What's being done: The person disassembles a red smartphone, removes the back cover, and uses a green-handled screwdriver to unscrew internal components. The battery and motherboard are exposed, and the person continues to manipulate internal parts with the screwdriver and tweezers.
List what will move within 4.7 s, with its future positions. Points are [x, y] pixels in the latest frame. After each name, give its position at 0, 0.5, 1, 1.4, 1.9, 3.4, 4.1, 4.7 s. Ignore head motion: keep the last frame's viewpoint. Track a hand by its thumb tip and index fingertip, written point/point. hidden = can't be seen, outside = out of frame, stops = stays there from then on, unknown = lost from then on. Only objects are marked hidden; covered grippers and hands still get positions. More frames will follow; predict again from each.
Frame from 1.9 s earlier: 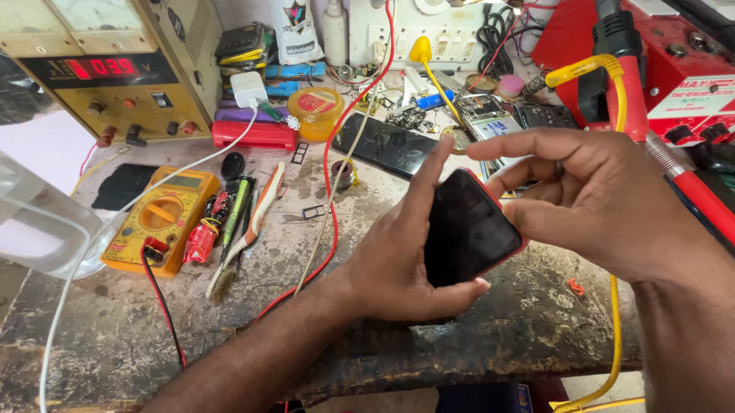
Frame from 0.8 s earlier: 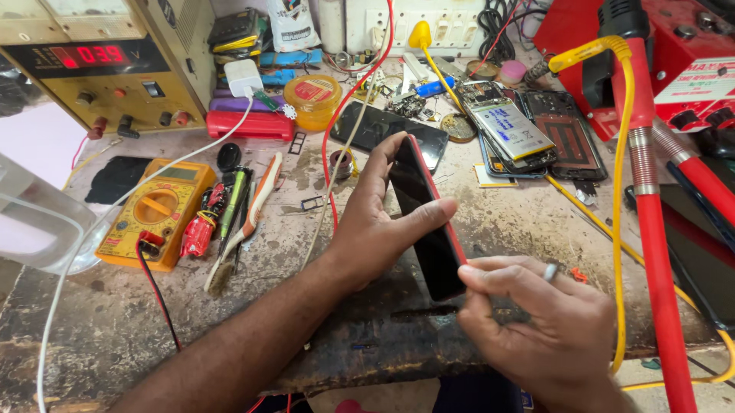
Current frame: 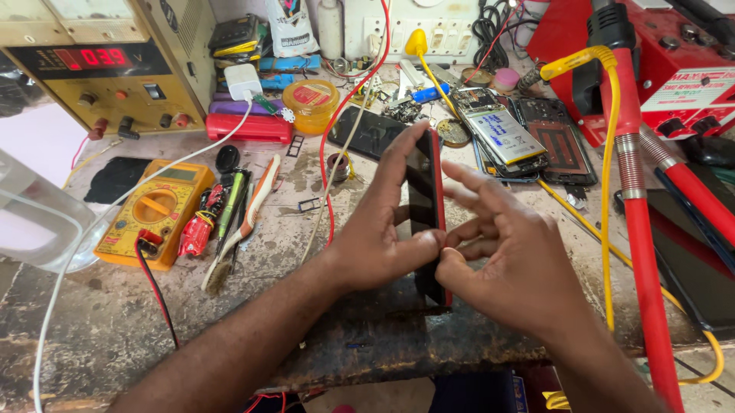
smartphone body: [427, 216] [433, 217] [444, 223] [455, 211] [466, 225] [394, 200] [424, 211] [404, 241]
red phone back cover: [439, 216] [443, 218] [462, 225] [466, 215] [473, 228] [477, 218] [483, 222] [483, 222]
left hand: [433, 238]/[419, 123] [442, 255]/[416, 126] [468, 260]/[412, 125] [459, 287]/[438, 139] [463, 294]/[443, 130] [383, 204]/[407, 177] [431, 223]/[438, 200] [199, 220]/[199, 211]
right hand: [445, 255]/[450, 166] [449, 207]/[437, 126] [469, 129]/[463, 128] [520, 194]/[514, 179] [513, 176]/[484, 130] [528, 264]/[511, 239] [408, 269]/[448, 224] [397, 279]/[426, 236]

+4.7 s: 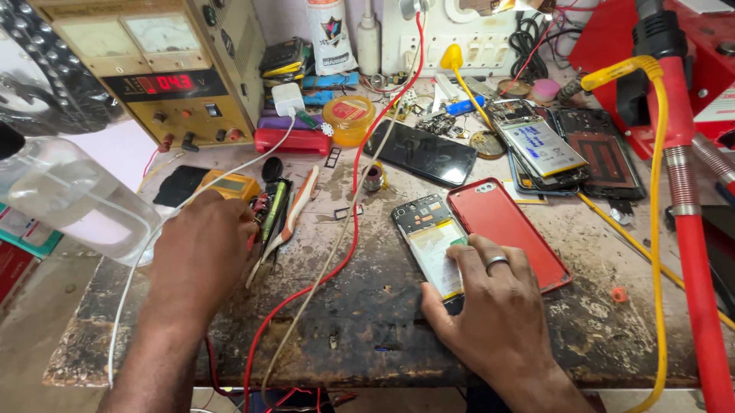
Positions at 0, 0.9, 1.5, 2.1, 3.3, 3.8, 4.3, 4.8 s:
smartphone body: [434, 250] [437, 247] [437, 250] [446, 260] [429, 275] [420, 272] [424, 276] [438, 256]
red phone back cover: [506, 234] [506, 234] [506, 234] [506, 234] [506, 234] [472, 215] [445, 184] [439, 186]
green-handled screwdriver: [273, 212] [282, 199] [250, 146] [476, 200] [508, 158] [477, 234] [442, 202] [447, 179]
left hand: [246, 224]/[247, 216] [273, 220]/[264, 200] [229, 152]/[228, 140] [441, 217]/[444, 205] [389, 296]/[416, 222] [364, 302]/[395, 228] [377, 302]/[385, 226] [397, 231]/[387, 222]
right hand: [426, 288]/[456, 247] [426, 288]/[457, 251] [426, 286]/[457, 249] [470, 235]/[483, 195] [498, 162]/[539, 115] [461, 250]/[474, 237] [436, 213]/[451, 202] [449, 192]/[488, 135]

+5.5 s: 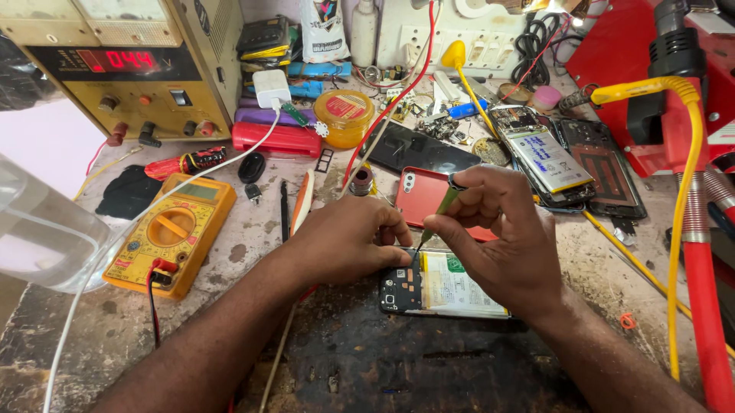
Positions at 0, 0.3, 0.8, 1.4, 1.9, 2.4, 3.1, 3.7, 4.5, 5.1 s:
green-handled screwdriver: [439, 215] [439, 214] [436, 206] [432, 215] [440, 215] [470, 185] [472, 202] [443, 233] [440, 238] [434, 245]
left hand: [406, 266]/[403, 245] [408, 266]/[402, 248] [408, 266]/[402, 247] [413, 264]/[409, 243] [407, 259]/[414, 242] [428, 251]/[419, 239] [403, 218]/[401, 208] [400, 292]/[390, 251] [408, 288]/[410, 267] [408, 290]/[413, 271]
right hand: [433, 224]/[463, 177] [421, 234]/[460, 184] [432, 231]/[457, 184] [427, 229]/[447, 180] [443, 226]/[468, 175] [463, 195]/[512, 146] [464, 215]/[510, 157] [439, 254]/[468, 197] [422, 270]/[453, 209] [429, 267]/[452, 213]

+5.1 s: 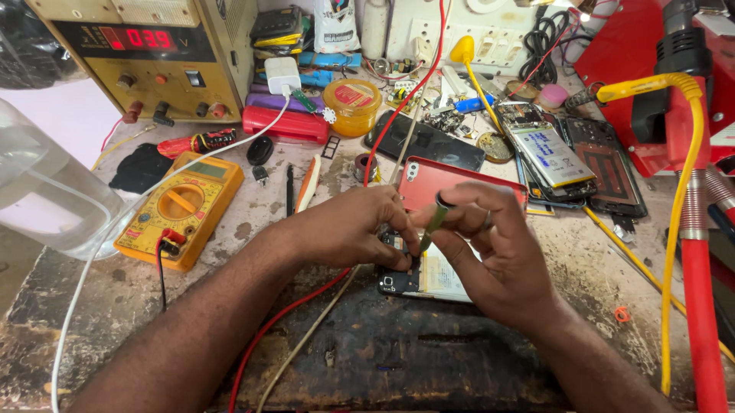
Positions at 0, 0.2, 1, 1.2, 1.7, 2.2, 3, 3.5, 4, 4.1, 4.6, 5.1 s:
smartphone body: [448, 266] [446, 266] [446, 268] [447, 271] [443, 269] [447, 270] [449, 273] [449, 273] [449, 273] [449, 273] [450, 261] [455, 251]
green-handled screwdriver: [432, 226] [438, 218] [437, 219] [436, 226] [432, 229] [440, 215] [482, 164] [488, 171] [464, 226] [460, 227] [453, 218] [453, 213]
left hand: [405, 272]/[412, 254] [408, 273]/[412, 256] [410, 267]/[411, 249] [413, 272]/[413, 249] [404, 265]/[414, 248] [405, 270]/[411, 254] [437, 210]/[426, 202] [398, 184]/[409, 173] [397, 248]/[402, 230] [397, 256]/[401, 236] [408, 300]/[424, 227] [415, 289]/[425, 237]
right hand: [426, 248]/[450, 195] [427, 239]/[457, 188] [424, 248]/[453, 192] [420, 249]/[450, 197] [414, 248]/[444, 200] [429, 243]/[457, 182] [468, 174]/[523, 129] [472, 181]/[531, 134] [447, 241]/[498, 197] [443, 242]/[495, 188] [436, 238]/[482, 179] [436, 239]/[475, 181]

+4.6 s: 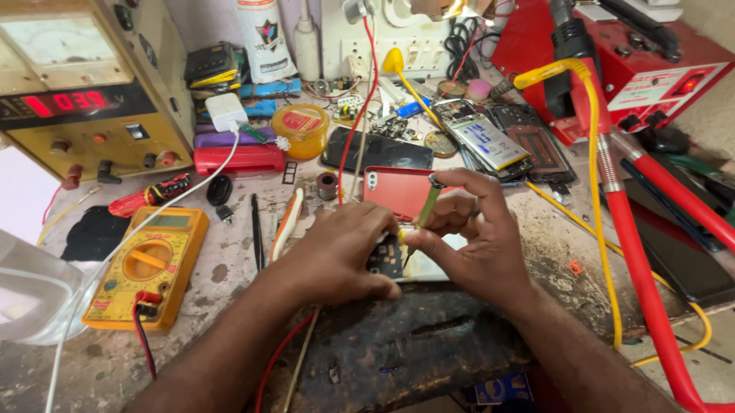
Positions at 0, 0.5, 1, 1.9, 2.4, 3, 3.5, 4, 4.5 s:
left hand: [396, 301]/[397, 229] [401, 290]/[400, 238] [401, 286]/[403, 254] [399, 285]/[407, 256] [401, 287]/[406, 258] [397, 285]/[403, 243] [398, 290]/[405, 254] stops
right hand: [411, 238]/[441, 176] [411, 238]/[435, 179] [418, 246]/[431, 196] [416, 252]/[436, 191] [418, 245]/[438, 184] [423, 236]/[445, 181] [423, 239]/[441, 184] [423, 241]/[440, 187] [414, 253]/[430, 193]

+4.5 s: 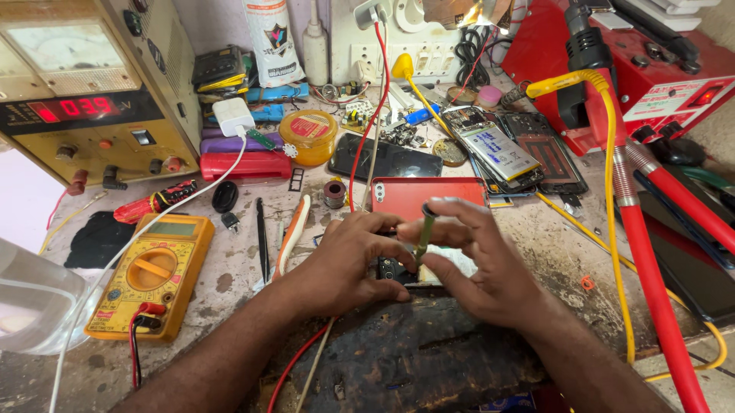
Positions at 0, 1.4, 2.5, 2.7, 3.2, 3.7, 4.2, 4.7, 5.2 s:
green-handled screwdriver: [424, 237] [414, 232] [396, 236] [397, 242] [394, 242] [396, 242] [395, 244] [412, 225] [409, 222]
left hand: [404, 304]/[409, 269] [381, 305]/[395, 246] [374, 303]/[383, 259] [374, 301]/[378, 259] [374, 300]/[377, 271] [373, 294]/[376, 273] [375, 293]/[376, 271] [379, 295]/[382, 271] [374, 284]/[375, 280]
right hand: [420, 268]/[437, 209] [412, 259]/[434, 196] [384, 265]/[408, 203] [379, 271]/[404, 210] [397, 262]/[407, 214] [394, 267]/[409, 212] [391, 276]/[410, 213] [411, 242]/[437, 186] [400, 243]/[425, 188]

